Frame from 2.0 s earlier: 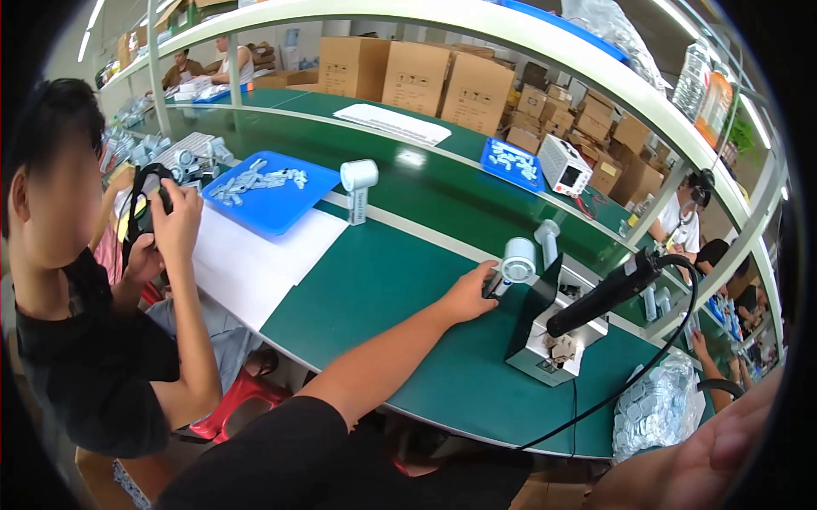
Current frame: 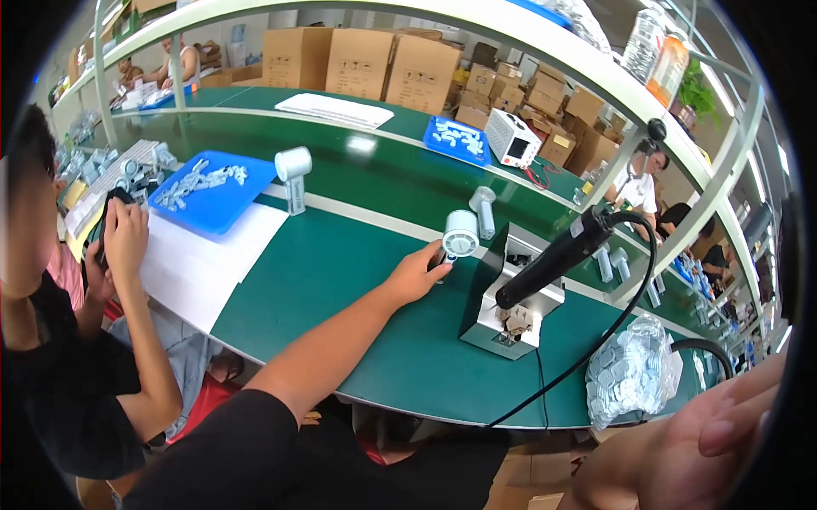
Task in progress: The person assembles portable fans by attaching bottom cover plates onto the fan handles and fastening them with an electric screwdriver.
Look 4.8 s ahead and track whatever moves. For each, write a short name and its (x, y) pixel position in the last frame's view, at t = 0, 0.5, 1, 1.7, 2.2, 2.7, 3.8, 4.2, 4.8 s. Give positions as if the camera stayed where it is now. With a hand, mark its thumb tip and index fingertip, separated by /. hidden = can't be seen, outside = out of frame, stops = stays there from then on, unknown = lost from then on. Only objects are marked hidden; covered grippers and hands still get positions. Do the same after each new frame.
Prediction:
light blue portable fan: (484, 212) (484, 212) (484, 212) (484, 212) (484, 212) (513, 197) (407, 377) (408, 394) (422, 404)
small pale blue cover plate: hidden hidden hidden hidden hidden hidden (669, 390) (446, 363) (420, 390)
left hand: (449, 269)/(449, 243) (450, 266)/(445, 240) (451, 277)/(449, 248) (447, 282)/(444, 258) (419, 251)/(433, 229) (453, 197)/(456, 188) (429, 368)/(420, 329) (418, 393)/(419, 356) (432, 431)/(444, 382)

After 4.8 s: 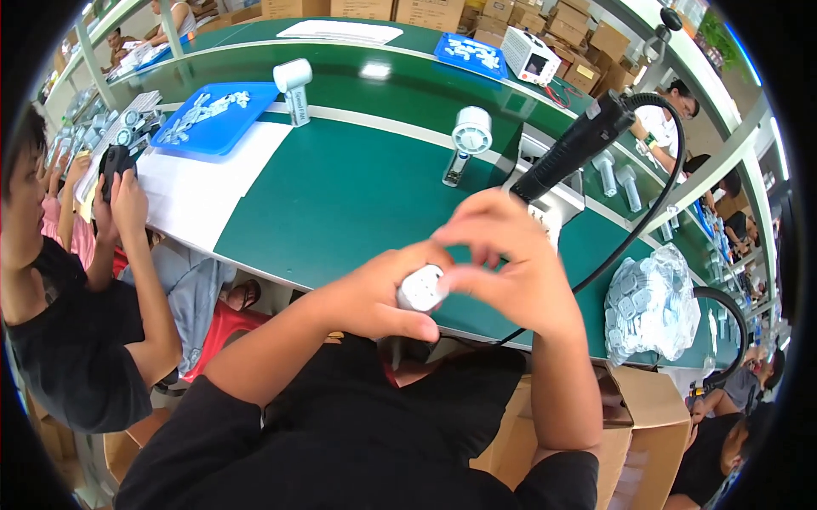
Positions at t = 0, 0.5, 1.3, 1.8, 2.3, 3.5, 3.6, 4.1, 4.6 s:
black electric screwdriver: (573, 148) (606, 179) (614, 195) (613, 212) (631, 213) (621, 241) (618, 242) (615, 246) (633, 256)
light blue portable fan: (417, 293) (466, 263) (465, 268) (464, 268) (463, 269) (476, 273) (475, 272) (475, 276) (474, 280)
small pale blue cover plate: (423, 287) (460, 256) (470, 271) (477, 270) (472, 272) (483, 279) stops
left hand: (436, 337)/(451, 282) (462, 276)/(468, 243) (480, 296)/(479, 251) (487, 299)/(483, 251) (485, 300)/(480, 251) (492, 318)/(490, 258) (494, 318)/(491, 255) (497, 321)/(496, 259) (495, 306)/(493, 259)
right hand: (457, 267)/(445, 251) (593, 149)/(597, 143) (617, 159)/(607, 157) (710, 180)/(627, 125) (730, 203)/(647, 134) (727, 253)/(649, 158) (724, 240)/(643, 158) (721, 238)/(646, 165) (733, 267)/(663, 164)

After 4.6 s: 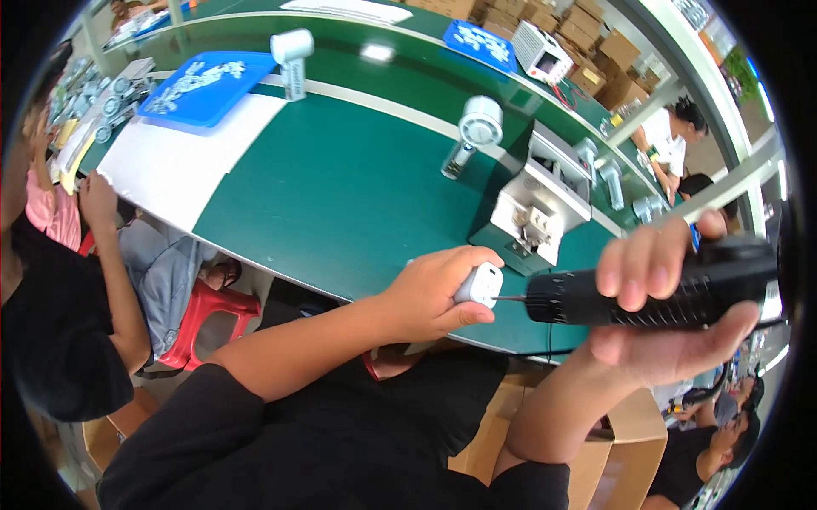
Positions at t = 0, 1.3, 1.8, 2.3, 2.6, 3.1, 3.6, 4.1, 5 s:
black electric screwdriver: (657, 288) (600, 166) (600, 166) (600, 166) (600, 166) (600, 166) (600, 166) (600, 166) (614, 195)
light blue portable fan: (476, 288) (239, 145) stops
light blue portable fan: hidden hidden hidden (614, 167) (672, 342) (406, 267) (441, 279) (437, 276) (463, 247)
small pale blue cover plate: (485, 284) (281, 145) stops
small pale blue cover plate: hidden hidden hidden hidden hidden hidden (618, 350) (447, 271) (471, 244)
left hand: (494, 315)/(494, 262) (397, 156)/(403, 150) (401, 149)/(405, 146) (401, 152)/(405, 150) (438, 181)/(449, 176) (430, 285)/(432, 231) (460, 311)/(464, 250) (453, 302)/(461, 242) (478, 270)/(479, 222)
right hand: (753, 317)/(703, 196) (533, 306)/(573, 289) (589, 187)/(588, 175) (626, 169)/(632, 157) (696, 340)/(710, 315) (668, 324)/(674, 330) (636, 345)/(649, 316) (590, 220)/(603, 217) (613, 162)/(610, 170)

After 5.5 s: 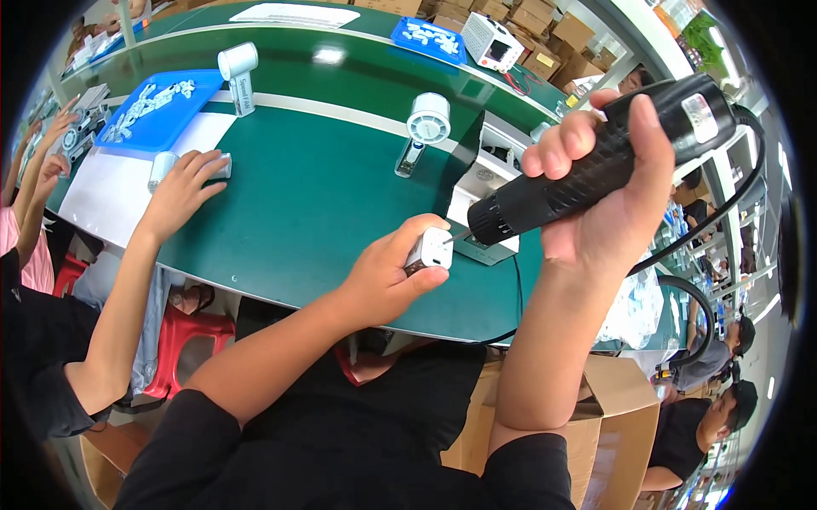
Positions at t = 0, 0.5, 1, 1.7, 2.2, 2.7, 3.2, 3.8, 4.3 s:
black electric screwdriver: (600, 159) (596, 158) (578, 180) (601, 163) (599, 152) (595, 158) (599, 224) (559, 173) (546, 139)
light blue portable fan: (426, 254) (427, 254) (427, 250) (429, 255) (433, 255) (435, 256) (252, 175) (218, 174) (218, 174)
small pale blue cover plate: (437, 247) (437, 248) (432, 244) (438, 250) (441, 249) (444, 250) (303, 165) (260, 180) (260, 180)
left hand: (446, 274)/(441, 228) (447, 273)/(442, 228) (441, 270)/(438, 227) (449, 277)/(442, 229) (452, 276)/(445, 227) (453, 276)/(447, 230) (315, 197)/(299, 157) (348, 171)/(352, 149) (355, 167)/(358, 158)
right hand: (652, 105)/(600, 95) (619, 104)/(566, 97) (572, 146)/(569, 152) (641, 112)/(597, 104) (619, 102)/(577, 90) (621, 116)/(587, 110) (645, 212)/(605, 167) (512, 188)/(532, 172) (662, 191)/(664, 189)

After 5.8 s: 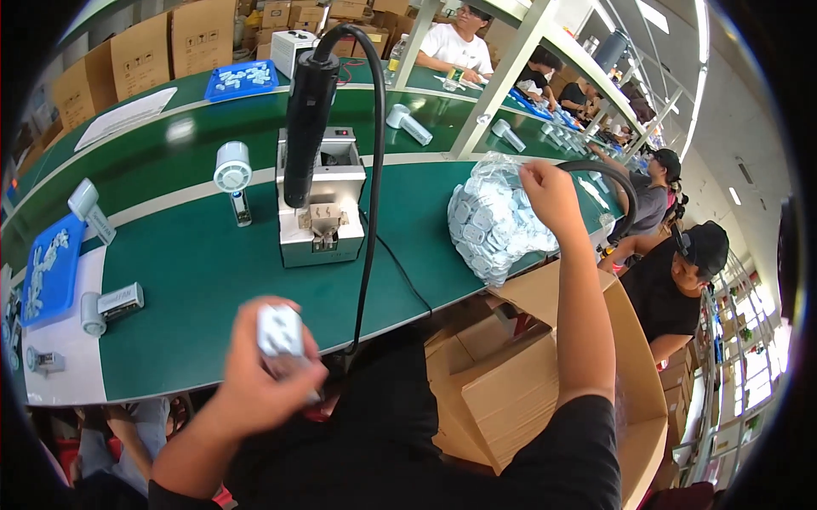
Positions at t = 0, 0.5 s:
light blue portable fan: (286, 351) (251, 298)
left hand: (320, 370)/(290, 303) (257, 308)/(229, 275)
right hand: (521, 176)/(525, 176) (557, 137)/(561, 121)

